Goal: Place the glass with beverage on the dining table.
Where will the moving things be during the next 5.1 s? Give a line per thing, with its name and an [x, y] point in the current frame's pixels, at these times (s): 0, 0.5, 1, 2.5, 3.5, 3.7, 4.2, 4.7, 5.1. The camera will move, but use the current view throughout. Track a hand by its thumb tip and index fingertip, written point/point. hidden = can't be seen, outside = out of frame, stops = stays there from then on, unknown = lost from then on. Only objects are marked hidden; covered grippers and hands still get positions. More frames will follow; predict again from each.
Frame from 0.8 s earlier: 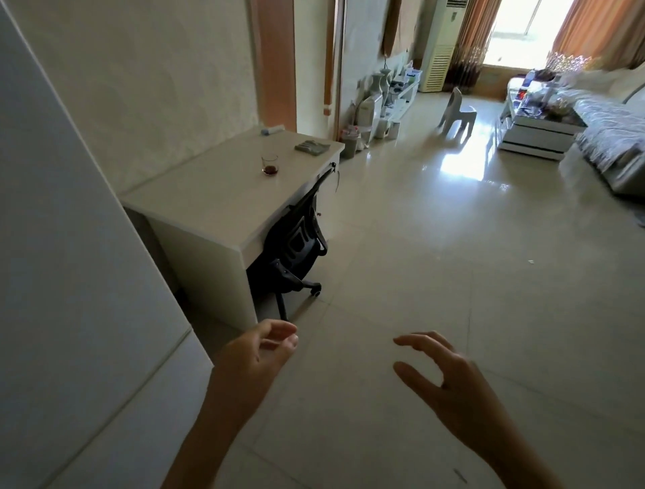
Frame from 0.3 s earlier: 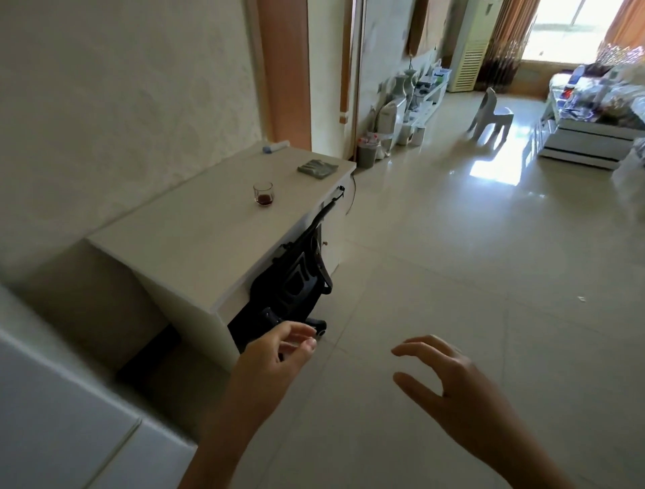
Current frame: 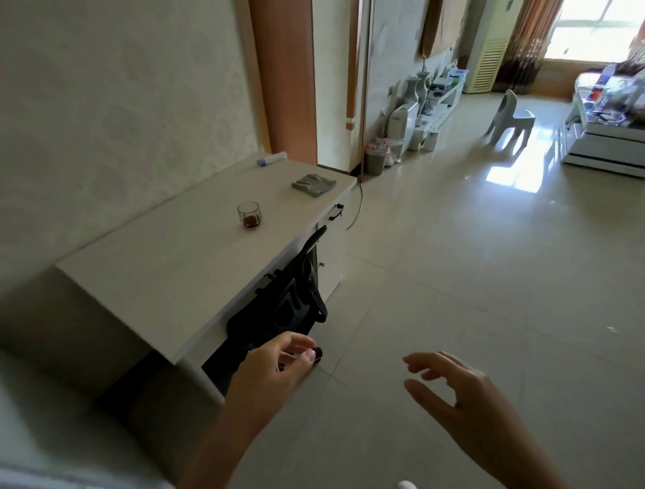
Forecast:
small clear glass with dark red drink: [250, 215] [250, 215] [250, 215] [248, 214] [282, 287] [346, 381] outside hidden hidden
left hand: [312, 352]/[315, 347] [344, 239]/[344, 238] [320, 181]/[320, 183] [255, 206]/[254, 209] [332, 327]/[321, 350] [418, 433]/[419, 463] outside unknown
right hand: [412, 384]/[398, 362] [397, 224]/[388, 218] [352, 176]/[345, 176] [256, 216]/[237, 211] [309, 290]/[258, 301] [376, 374]/[335, 431] unknown

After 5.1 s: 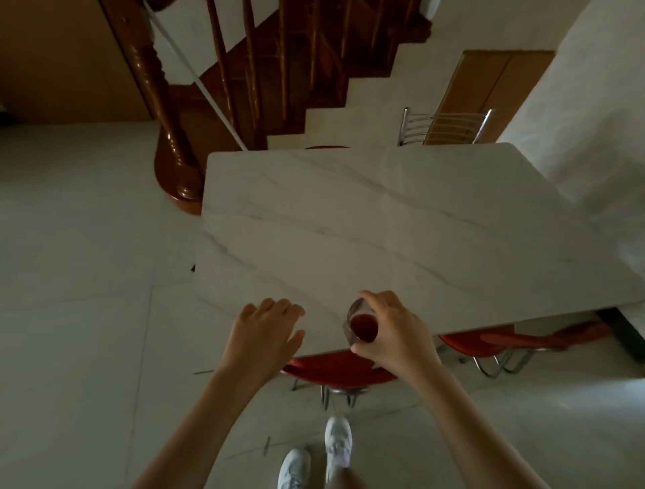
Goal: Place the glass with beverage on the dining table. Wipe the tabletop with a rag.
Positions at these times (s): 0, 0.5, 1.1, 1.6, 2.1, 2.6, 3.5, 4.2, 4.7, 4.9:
small clear glass with dark red drink: [362, 324] [343, 266] [341, 259] [343, 251] hidden hidden hidden hidden hidden hidden
left hand: [294, 343]/[294, 323] [303, 280]/[298, 269] [300, 269]/[295, 261] [243, 275]/[235, 262] outside unknown
right hand: [350, 344]/[360, 291] [339, 287]/[339, 253] [330, 288]/[339, 243] [280, 259]/[281, 229] outside unknown

